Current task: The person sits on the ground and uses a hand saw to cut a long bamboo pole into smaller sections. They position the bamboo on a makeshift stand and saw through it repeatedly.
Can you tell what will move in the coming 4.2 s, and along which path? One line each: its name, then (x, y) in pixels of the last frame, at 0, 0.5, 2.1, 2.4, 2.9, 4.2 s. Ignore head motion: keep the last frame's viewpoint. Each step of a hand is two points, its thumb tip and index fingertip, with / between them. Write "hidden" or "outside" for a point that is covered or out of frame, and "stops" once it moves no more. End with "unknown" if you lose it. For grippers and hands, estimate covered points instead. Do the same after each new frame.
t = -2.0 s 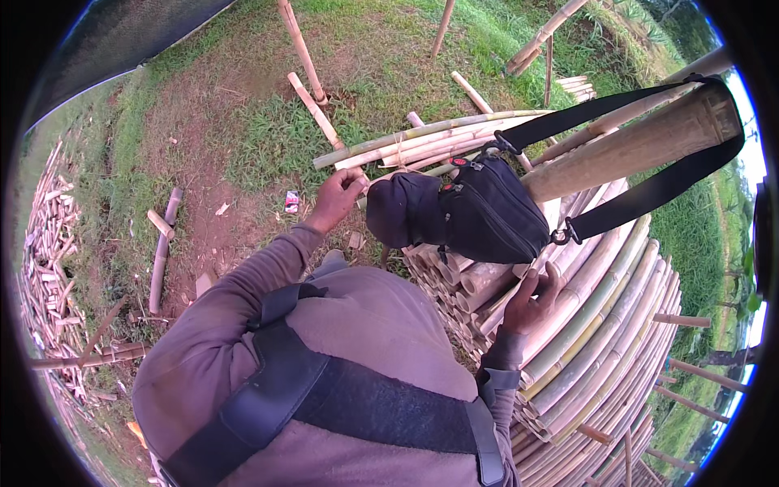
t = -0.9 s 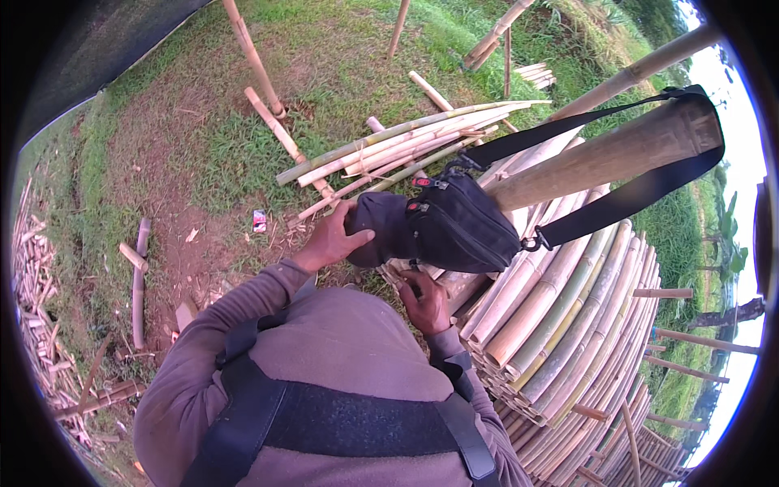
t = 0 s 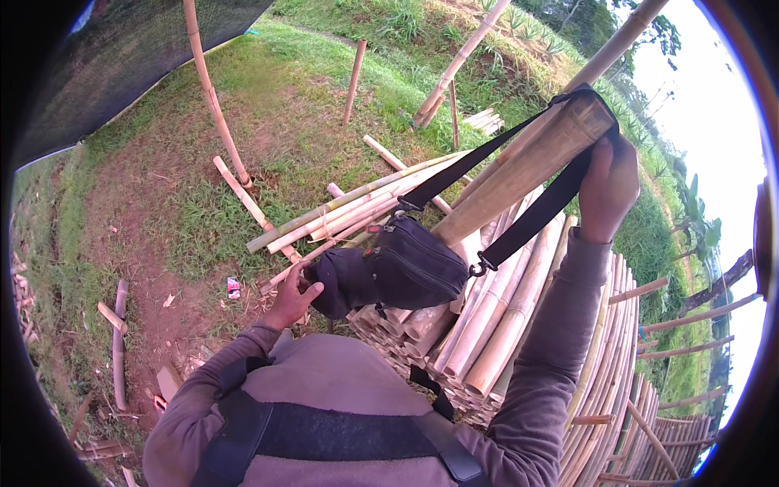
left hand: (319, 287)/(309, 264) (255, 349)/(249, 344) (207, 350)/(213, 356) (135, 342)/(140, 349) (181, 368)/(189, 374) (136, 337)/(144, 341)
right hand: (605, 139)/(612, 126) (555, 284)/(570, 268) (165, 224)/(168, 222) (177, 211)/(180, 210) (118, 266)/(120, 263) (84, 314)/(86, 314)

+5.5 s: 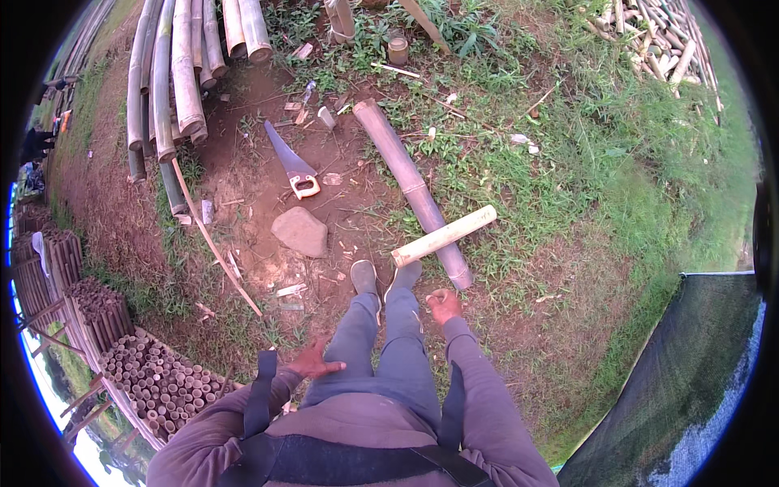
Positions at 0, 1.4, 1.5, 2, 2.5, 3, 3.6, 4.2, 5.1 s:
notched bamboo cross stand: (424, 207) (525, 189) (481, 181) (324, 225) (324, 220) (349, 190) stops
flat stone: (301, 231) (301, 231) (301, 231) (301, 231) (301, 231) (301, 231) (299, 230) (298, 247) (341, 255)
left hand: (344, 367)/(328, 337) (382, 329)/(363, 301) (381, 291)/(365, 252) (248, 243)/(260, 227) (250, 244)/(270, 229) (303, 254)/(298, 257) (290, 220)/(276, 220) (291, 249)/(284, 254) (326, 271)/(315, 275)
right hand: (426, 296)/(434, 293) (478, 261)/(520, 232) (434, 260)/(471, 225) (368, 259)/(375, 223) (371, 230)/(353, 196) (382, 202)/(365, 172) (343, 229)/(332, 210) (315, 245)/(318, 224) (368, 245)/(382, 246)

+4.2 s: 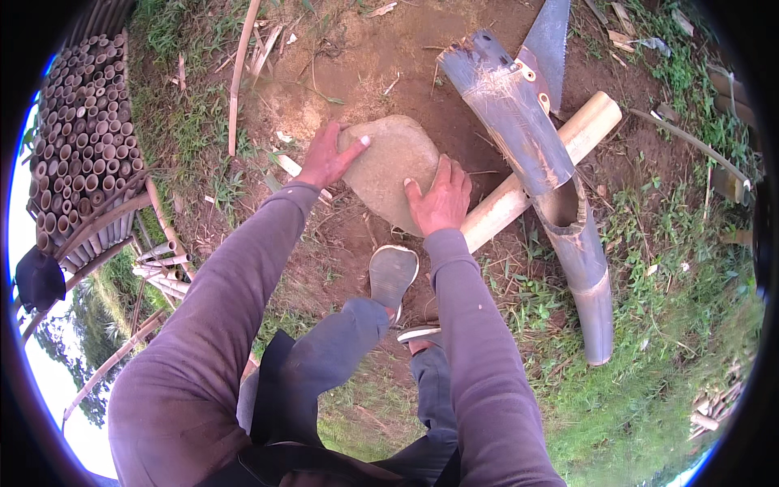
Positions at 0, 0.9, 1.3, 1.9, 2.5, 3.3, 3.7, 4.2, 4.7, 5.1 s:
notched bamboo cross stand: (554, 189) (554, 189) (554, 189) (543, 191) (444, 118) (462, 128) (472, 116) (448, 111) (450, 99) (437, 90)
flat stone: (392, 168) (475, 332) (544, 360) (584, 366) (584, 366) hidden hidden hidden hidden hidden
left hand: (371, 136)/(350, 123) (397, 290)/(366, 248) (521, 341)/(521, 295) (474, 233)/(462, 191) (394, 172)/(378, 134) (417, 184)/(393, 140) (416, 171)/(391, 135) (296, 306)/(288, 300) (369, 444)/(362, 442) (391, 454)/(378, 452)
right hand: (413, 182)/(453, 160) (487, 311)/(484, 304) (549, 364)/(552, 369) (561, 282)/(607, 255) (495, 217)/(539, 174) (522, 216)/(553, 186) (532, 207)/(560, 178) (511, 187)/(541, 165) (504, 178)/(532, 133) (494, 169)/(516, 114)

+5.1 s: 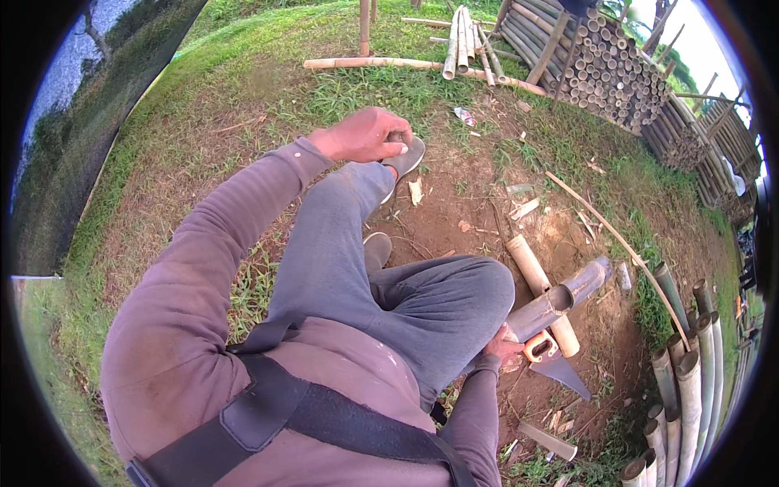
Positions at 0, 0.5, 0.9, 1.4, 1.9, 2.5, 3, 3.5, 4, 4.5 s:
short split bamboo strip: (548, 441) (548, 441) (548, 441) (548, 441) (548, 441) (548, 441) (548, 441) (548, 441) (544, 437) (533, 453)
left hand: (402, 154)/(406, 144) (325, 174)/(326, 165) (294, 96)/(295, 88) unknown

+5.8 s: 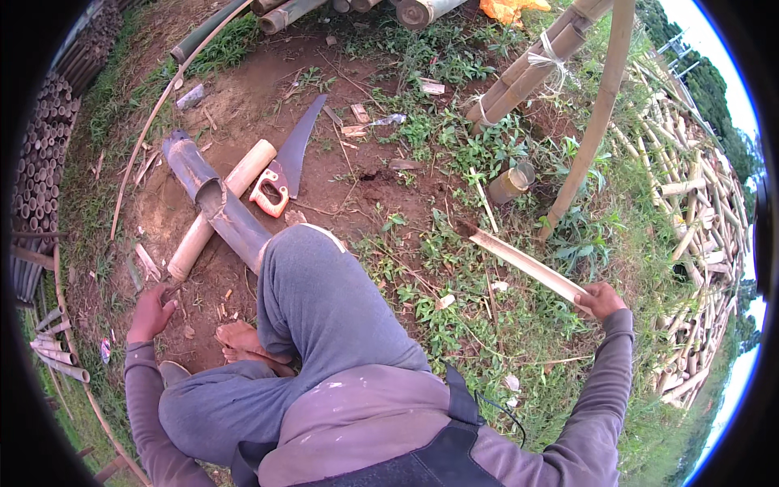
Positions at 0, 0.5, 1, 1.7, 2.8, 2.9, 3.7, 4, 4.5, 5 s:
short split bamboo strip: (526, 264) (545, 287) (537, 275) (494, 295) stops
long bamboo pole: (428, 10) (428, 10) (428, 10) (428, 10) (428, 10) (428, 10) (428, 10) (428, 10) outside outside
left hand: (171, 305)/(167, 290) (136, 319)/(132, 307) (153, 285)/(148, 274) (157, 413)/(168, 419) (167, 415)/(165, 420) (142, 403)/(141, 409) (194, 273)/(182, 254) (225, 230)/(207, 194) (232, 241)/(220, 223) (234, 203)/(222, 177)
right hand: (574, 300)/(573, 299) (582, 315)/(584, 313) (574, 307)/(578, 304) (426, 253)/(430, 248) (356, 303)/(358, 286) (348, 294)/(350, 276) (313, 203)/(317, 199) (408, 56)/(416, 66) (446, 4)/(432, 13) (425, 36)/(413, 38)

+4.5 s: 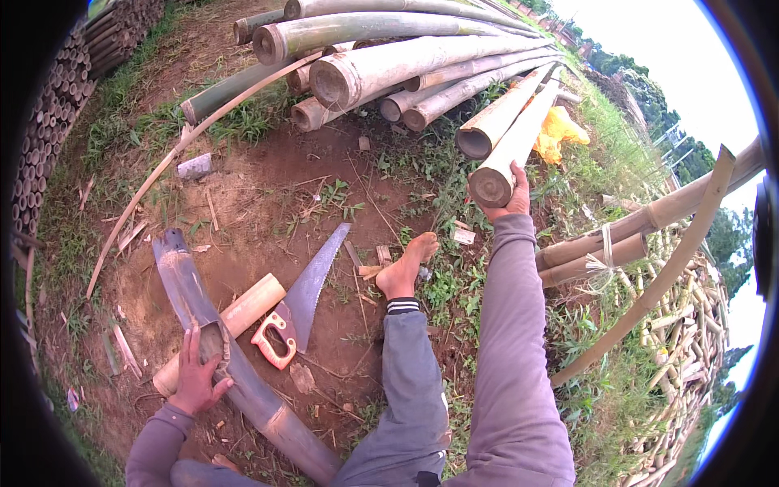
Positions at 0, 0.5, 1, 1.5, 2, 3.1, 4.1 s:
long bamboo pole: (521, 136) (518, 171) (380, 333) (382, 330) (248, 432) (236, 385) (228, 424)
left hand: (231, 385)/(216, 357) (244, 373)/(228, 335) (318, 438)/(310, 371) outside/(289, 428) unknown
right hand: (515, 161)/(493, 161) (498, 228)/(479, 217) (233, 478)/(237, 435) (509, 252)/(463, 238) (360, 360)/(316, 319) (412, 226)/(403, 228) (236, 460)/(238, 441)

